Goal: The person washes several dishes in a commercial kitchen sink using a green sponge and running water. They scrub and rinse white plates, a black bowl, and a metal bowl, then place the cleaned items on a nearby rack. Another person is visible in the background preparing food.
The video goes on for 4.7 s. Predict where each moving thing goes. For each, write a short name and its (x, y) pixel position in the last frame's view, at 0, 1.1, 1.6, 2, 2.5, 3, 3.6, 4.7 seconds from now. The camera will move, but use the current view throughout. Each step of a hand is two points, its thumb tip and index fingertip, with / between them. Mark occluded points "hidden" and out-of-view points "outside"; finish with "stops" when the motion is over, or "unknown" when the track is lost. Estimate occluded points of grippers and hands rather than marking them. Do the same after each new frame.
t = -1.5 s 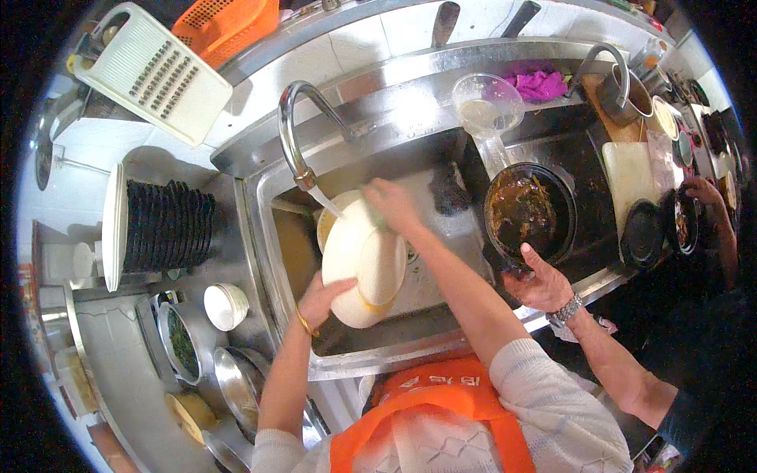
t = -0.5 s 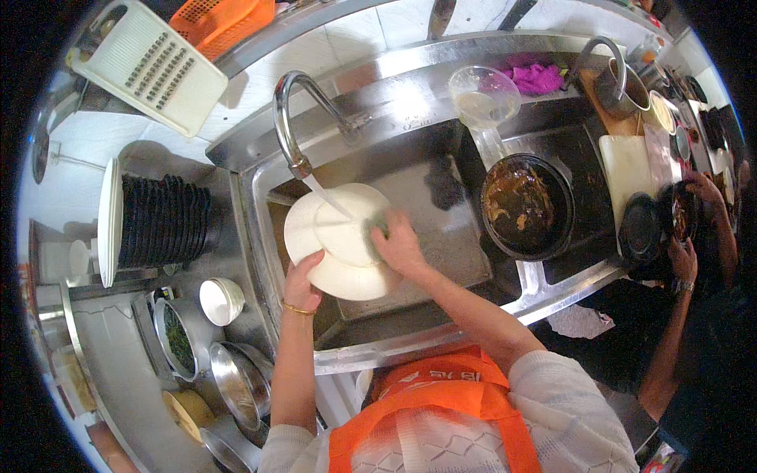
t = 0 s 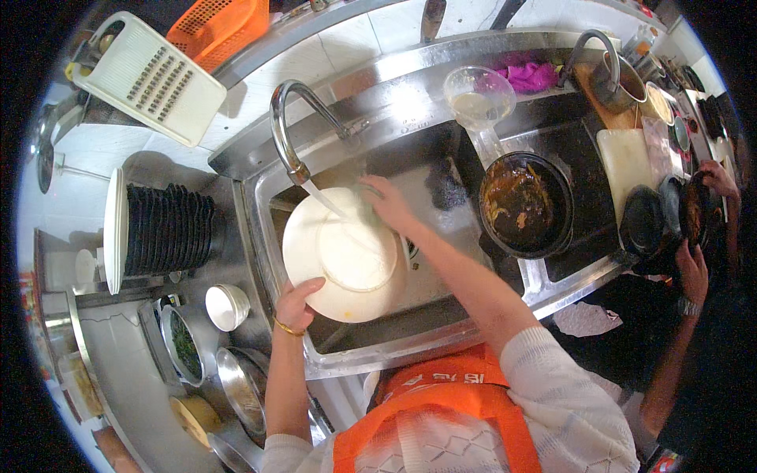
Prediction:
white plate: (343, 254) (329, 221) (349, 241) (365, 246) (337, 233) (352, 210) (356, 240) (302, 279)
green scouring cloth: (371, 210) (340, 229) (337, 232) (335, 235) (332, 238) (413, 207) (340, 252) (382, 291)
left hand: (315, 280)/(313, 259) (323, 246)/(318, 230) (341, 262)/(337, 247) (352, 267)/(353, 254) (318, 254)/(312, 238) (307, 231)/(319, 219) (316, 255)/(321, 245) (255, 292)/(253, 270)
right hand: (364, 197)/(363, 183) (345, 220)/(338, 196) (339, 211)/(342, 202) (315, 224)/(320, 216) (341, 248)/(335, 230) (393, 194)/(394, 180) (336, 272)/(332, 247) (377, 265)/(376, 257)

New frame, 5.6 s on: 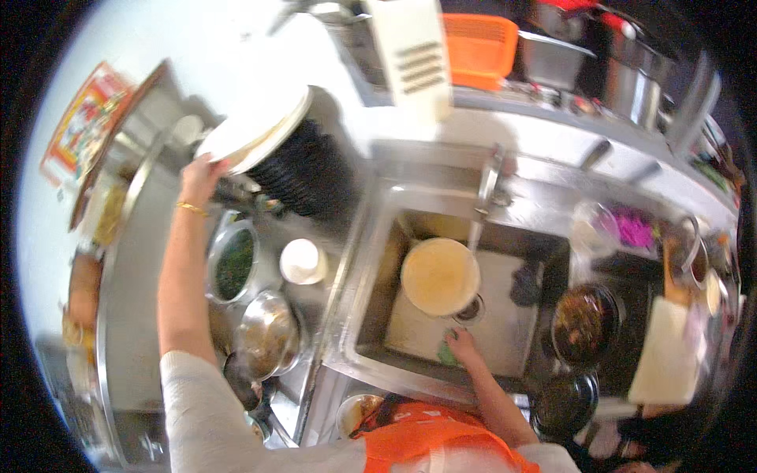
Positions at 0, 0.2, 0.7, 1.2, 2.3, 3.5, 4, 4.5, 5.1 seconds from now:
white plate: (440, 277) (440, 277) (440, 277) (440, 277) (440, 277) (433, 282) (435, 284) (442, 289) (457, 313)
green scouring cloth: (448, 350) (441, 347) (438, 347) (448, 350) hidden (480, 364) (444, 364) (462, 336) (456, 294)
black bowl: (565, 406) (565, 406) (565, 406) (565, 406) (509, 370) (499, 335) stops
left hand: (206, 152)/(212, 154) (208, 161)/(209, 167) (373, 288)/(376, 275) (488, 329)/(493, 317) (468, 366)/(469, 366) (421, 303)/(419, 309) (422, 302)/(423, 304) (428, 308)/(433, 298) (437, 327)/(446, 311)
right hand: (444, 337)/(450, 328) (438, 333)/(441, 329) (439, 332)/(442, 332) (452, 338)/(455, 336) (438, 363)/(447, 350) (480, 361)/(485, 348) (439, 366)/(443, 355) (460, 328)/(469, 320) (467, 269)/(474, 255)

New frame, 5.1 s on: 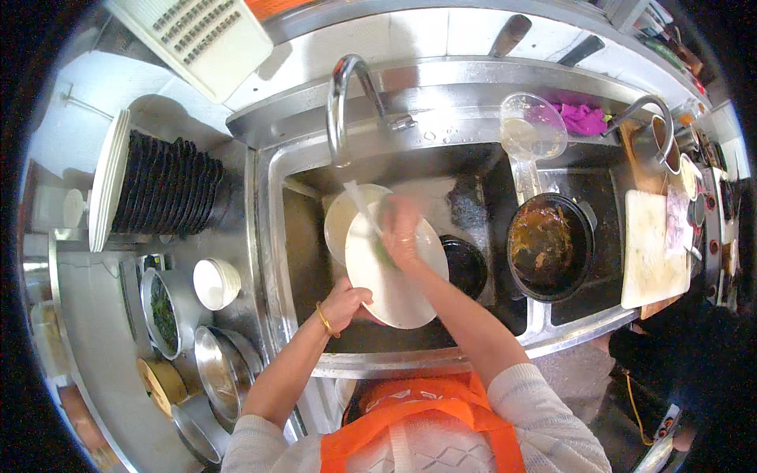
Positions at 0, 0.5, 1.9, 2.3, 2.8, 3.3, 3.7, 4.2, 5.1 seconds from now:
white plate: (396, 266) (387, 278) (377, 268) (378, 257) (372, 252) (375, 257) (393, 235) (387, 234) (385, 257)
green scouring cloth: (384, 248) (376, 234) (366, 219) (386, 236) (393, 214) (408, 210) (392, 220) (367, 218) (397, 233)
left hand: (373, 299)/(379, 273) (362, 281)/(366, 267) (337, 277)/(338, 262) (338, 268)/(337, 256) (336, 267)/(331, 251) (327, 266)/(323, 253) (346, 209)/(380, 215) (373, 248)/(368, 230) (367, 266)/(371, 249)
right hand: (387, 214)/(389, 197) (371, 209)/(374, 203) (361, 223)/(367, 211) (383, 234)/(392, 214) (392, 224)/(399, 199) (401, 202)/(410, 183) (409, 228)/(400, 212) (383, 225)/(383, 201) (351, 207)/(357, 199)

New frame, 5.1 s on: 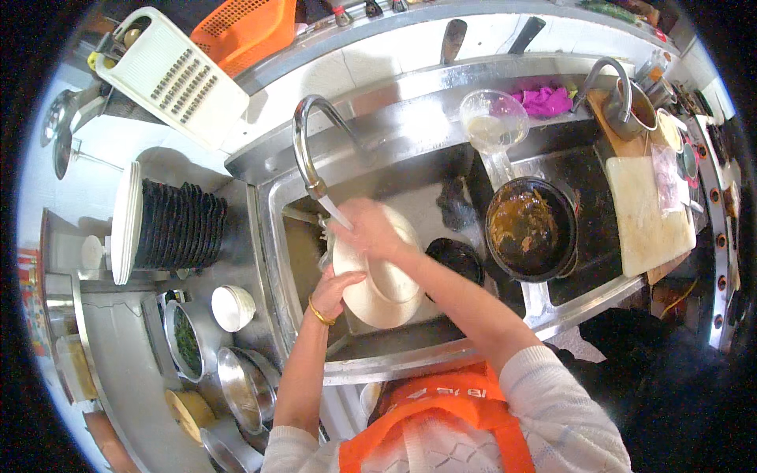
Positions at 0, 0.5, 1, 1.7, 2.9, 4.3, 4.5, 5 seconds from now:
white plate: (378, 265) (375, 277) (373, 280) (348, 254) (343, 264) (378, 264) (350, 261) (388, 253)
green scouring cloth: (387, 241) (401, 246) (411, 248) (378, 243) (377, 236) (313, 255) (330, 287) (445, 251)
left hand: (361, 274)/(364, 259) (356, 285)/(361, 267) (351, 294)/(356, 276) (330, 277)/(328, 255) (310, 287)/(313, 270) (347, 308)/(347, 281) (321, 303)/(318, 279) (339, 258)/(353, 257)
right hand: (341, 224)/(346, 216) (357, 214)/(363, 212) (357, 214)/(360, 215) (381, 260)/(378, 237) (384, 240)/(379, 226) (342, 271)/(325, 253) (354, 298)/(334, 291) (457, 266)/(449, 244)

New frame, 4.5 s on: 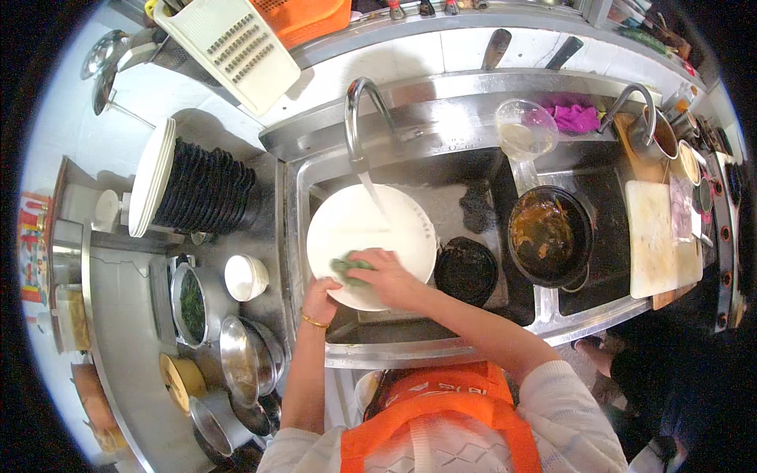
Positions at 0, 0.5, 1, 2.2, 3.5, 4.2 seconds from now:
white plate: (371, 246) (408, 243) (290, 269) (148, 175) stops
white plate: (374, 230) (374, 230) (374, 230) (374, 230) (379, 234) (401, 249)
green scouring cloth: (349, 268) (466, 247) (450, 280) (457, 294) (456, 293) (400, 219)
left hand: (338, 283)/(337, 259) (361, 242)/(373, 244) (256, 315)/(249, 285) (342, 280)/(340, 274) (373, 257)/(377, 250) (378, 289)/(380, 267)
right hand: (371, 282)/(352, 273) (475, 263)/(472, 240) (460, 290)/(454, 270) (463, 292)/(460, 277) (464, 296)/(460, 277) (411, 227)/(409, 210)

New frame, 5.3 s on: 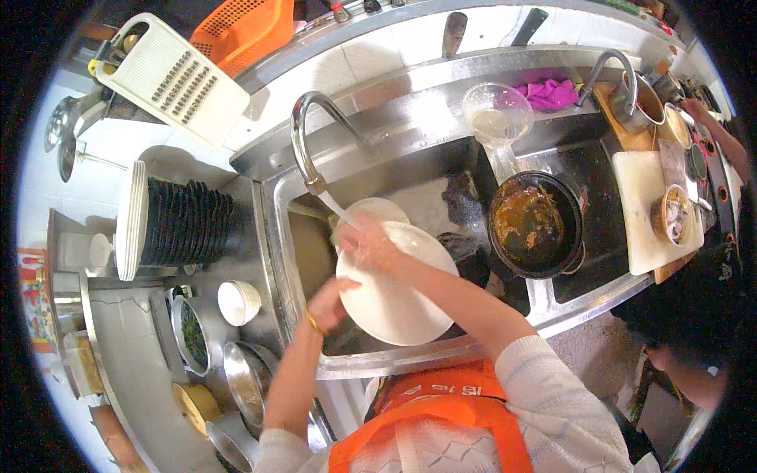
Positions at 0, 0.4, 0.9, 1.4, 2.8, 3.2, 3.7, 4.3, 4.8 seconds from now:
white plate: (397, 284) (401, 281) (400, 266) (393, 259) (372, 246) (397, 243) (359, 246) (376, 251) (372, 261)
green scouring cloth: hidden hidden (330, 233) (355, 233) (334, 248) (380, 257) (430, 266) (357, 227) (405, 237)
left hand: (359, 288)/(363, 276) (366, 294)/(369, 279) (359, 278)/(364, 263) (353, 278)/(350, 257) (324, 247)/(333, 241) (343, 245)/(341, 249) (340, 255)/(337, 239) (369, 264)/(369, 252) (361, 279)/(360, 263)
right hand: (346, 243)/(344, 236) (348, 236)/(355, 234) (333, 234)/(340, 228) (350, 252)/(348, 235) (334, 273)/(331, 257) (414, 235)/(420, 226) (421, 242)/(418, 246) (362, 218)/(362, 204) (391, 192)/(393, 188)

